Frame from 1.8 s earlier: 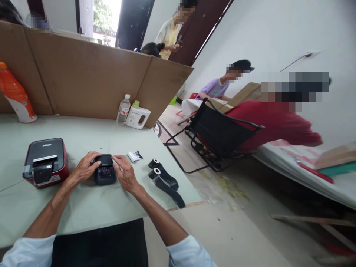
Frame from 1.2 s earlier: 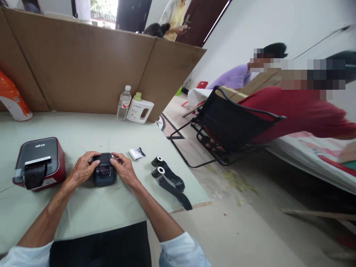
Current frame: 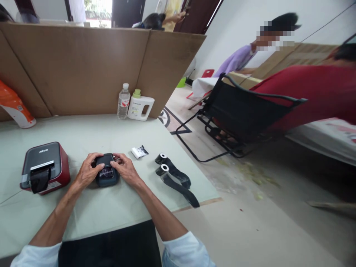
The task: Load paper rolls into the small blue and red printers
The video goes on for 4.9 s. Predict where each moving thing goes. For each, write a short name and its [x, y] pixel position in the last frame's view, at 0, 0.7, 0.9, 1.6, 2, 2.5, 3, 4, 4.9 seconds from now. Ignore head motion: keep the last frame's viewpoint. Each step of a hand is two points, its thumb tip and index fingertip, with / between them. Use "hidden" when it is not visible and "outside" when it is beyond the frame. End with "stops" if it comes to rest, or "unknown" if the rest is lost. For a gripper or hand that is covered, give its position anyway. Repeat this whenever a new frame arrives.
small blue printer: [107, 170] [107, 169] [106, 170] [105, 170] [105, 171] [105, 170] [104, 167] [127, 142] [134, 144]
small white paper roll with short tail: [139, 152] [139, 152] [139, 152] [139, 152] [139, 152] [139, 152] [139, 152] [137, 157] [137, 160]
left hand: [103, 163]/[104, 156] [102, 163]/[104, 156] [101, 163]/[103, 155] [100, 164]/[103, 155] [101, 163]/[101, 153] [101, 162]/[101, 154] [102, 185]/[102, 153] [126, 155]/[124, 130] [130, 160]/[133, 140]
right hand: [111, 162]/[111, 154] [112, 161]/[111, 154] [112, 161]/[111, 155] [113, 172]/[104, 164] [114, 166]/[110, 162] [109, 158]/[110, 154] [119, 159]/[115, 155] [133, 160]/[135, 159] [135, 163]/[137, 161]

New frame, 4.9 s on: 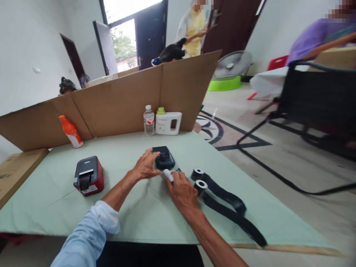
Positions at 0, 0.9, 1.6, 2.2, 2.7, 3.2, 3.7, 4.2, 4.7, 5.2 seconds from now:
red printer with black lid: [89, 175] [87, 176] [125, 177] [124, 176] [124, 175] [125, 174] [124, 175] [124, 177] [125, 175] [125, 172]
white paper roll with black strip: [85, 182] [84, 183] [120, 186] [119, 185] [120, 183] [122, 183] [120, 184] [119, 176] [110, 172] [148, 189]
left hand: [160, 174]/[161, 154] [80, 179]/[82, 172] [122, 195]/[115, 168] [116, 188]/[116, 177] [116, 187]/[116, 178] [117, 187]/[116, 181] [118, 188]/[117, 165] [119, 183]/[115, 154] [121, 174]/[113, 147] [119, 163]/[112, 149]
right hand: [168, 178]/[170, 177] [94, 191]/[95, 169] [131, 191]/[136, 171] [134, 189]/[130, 171] [133, 187]/[127, 168] [133, 188]/[127, 168] [132, 185]/[125, 169] [126, 168]/[123, 170] [127, 149]/[126, 153] [161, 157]/[160, 161]

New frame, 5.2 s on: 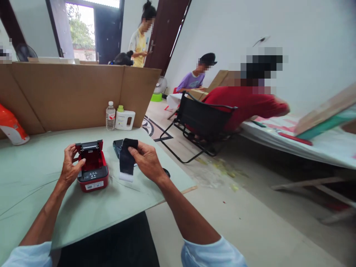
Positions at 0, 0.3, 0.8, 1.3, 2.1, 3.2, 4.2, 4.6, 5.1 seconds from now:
red printer with black lid: [92, 168] [92, 167] [96, 160] [96, 160] [96, 160] [96, 160] [96, 160] [96, 160] [93, 170]
paper roll with long black strip: [147, 168] [147, 168] [147, 168] [147, 168] [147, 168] hidden [144, 184] [119, 192] [94, 165]
white paper roll with black strip: [126, 176] [125, 177] [133, 175] [142, 152] [147, 153] [151, 163] stops
left hand: [85, 159]/[76, 144] [84, 156]/[75, 141] [85, 148]/[74, 131] [145, 151]/[141, 151] [153, 160]/[151, 153] [150, 162]/[154, 165] [149, 191]/[151, 187] [95, 172]/[95, 166] [81, 173]/[81, 165]
right hand: [129, 148]/[127, 152] [130, 156]/[128, 158] [141, 153]/[138, 155] [170, 119]/[166, 119] [180, 170]/[175, 171] [187, 196]/[185, 185] [153, 194]/[150, 188] [126, 194]/[121, 191] [99, 164]/[94, 164]

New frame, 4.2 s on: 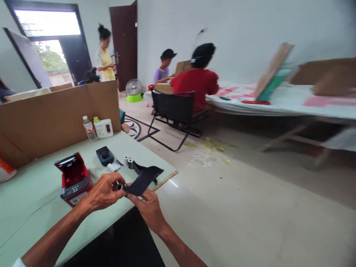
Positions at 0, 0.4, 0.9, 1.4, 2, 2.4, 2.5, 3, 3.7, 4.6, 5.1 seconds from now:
red printer with black lid: [75, 180] [75, 180] [79, 187] stops
paper roll with long black strip: [122, 187] [100, 201] [78, 182] [84, 185] [82, 187] [82, 194] [82, 194] [78, 197] [76, 193] stops
left hand: [123, 192]/[125, 188] [73, 189]/[73, 184] [66, 193]/[66, 186] [67, 195]/[68, 185] [63, 190]/[62, 179] [64, 177]/[64, 164] [64, 178]/[65, 166] [67, 200]/[68, 184] [75, 204]/[70, 188] [80, 204]/[68, 183] [80, 204]/[69, 185]
right hand: [127, 194]/[125, 189] [104, 201]/[99, 199] [81, 180]/[77, 182] [84, 178]/[80, 182] [84, 182]/[77, 185] [87, 190]/[79, 192] [88, 191]/[79, 193] [86, 196]/[78, 194] [88, 201]/[84, 176] [84, 205]/[87, 175] [85, 205]/[88, 175]

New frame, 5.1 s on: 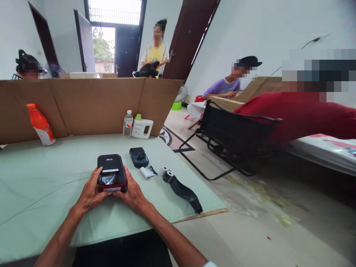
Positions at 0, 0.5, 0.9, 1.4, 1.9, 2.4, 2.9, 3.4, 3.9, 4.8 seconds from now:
small blue printer: [139, 157] [139, 157] [139, 157] [139, 157] [139, 157] [139, 157] [138, 154] [127, 156] [117, 176] [117, 178]
red printer with black lid: [111, 174] [111, 173] [114, 174] [75, 173] [72, 173] [69, 176] stops
paper roll with long black strip: [108, 179] [108, 178] [112, 179] [71, 178] [69, 175] [65, 180] stops
left hand: [109, 190]/[103, 167] [108, 190]/[103, 166] [110, 191]/[105, 166] [73, 187]/[64, 167] [68, 184]/[58, 163] [99, 181]/[101, 173] [136, 166]/[132, 155] [126, 167]/[124, 158] [114, 188]/[109, 172] [113, 193]/[111, 165]
right hand: [112, 192]/[123, 165] [113, 191]/[121, 165] [112, 191]/[124, 167] [75, 196]/[88, 162] [84, 190]/[88, 166] [138, 172]/[138, 168] [146, 155]/[146, 152] [133, 161]/[131, 158] [124, 184]/[124, 171] [120, 187]/[122, 170]

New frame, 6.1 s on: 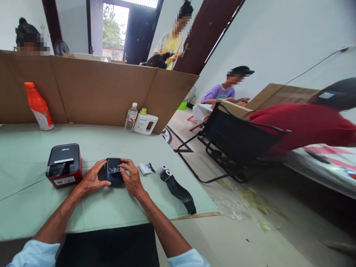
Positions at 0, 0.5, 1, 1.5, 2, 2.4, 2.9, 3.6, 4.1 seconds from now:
left hand: [109, 182]/[108, 161] [108, 184]/[108, 166] [103, 167]/[106, 167] [105, 166]/[105, 164] [105, 166]/[106, 159] [106, 165]/[110, 156] [110, 166]/[112, 157] [110, 165]/[114, 158] [110, 162]/[115, 157]
right hand: [121, 169]/[116, 168] [119, 175]/[116, 164] [118, 173]/[121, 159] [117, 173]/[121, 159] unknown

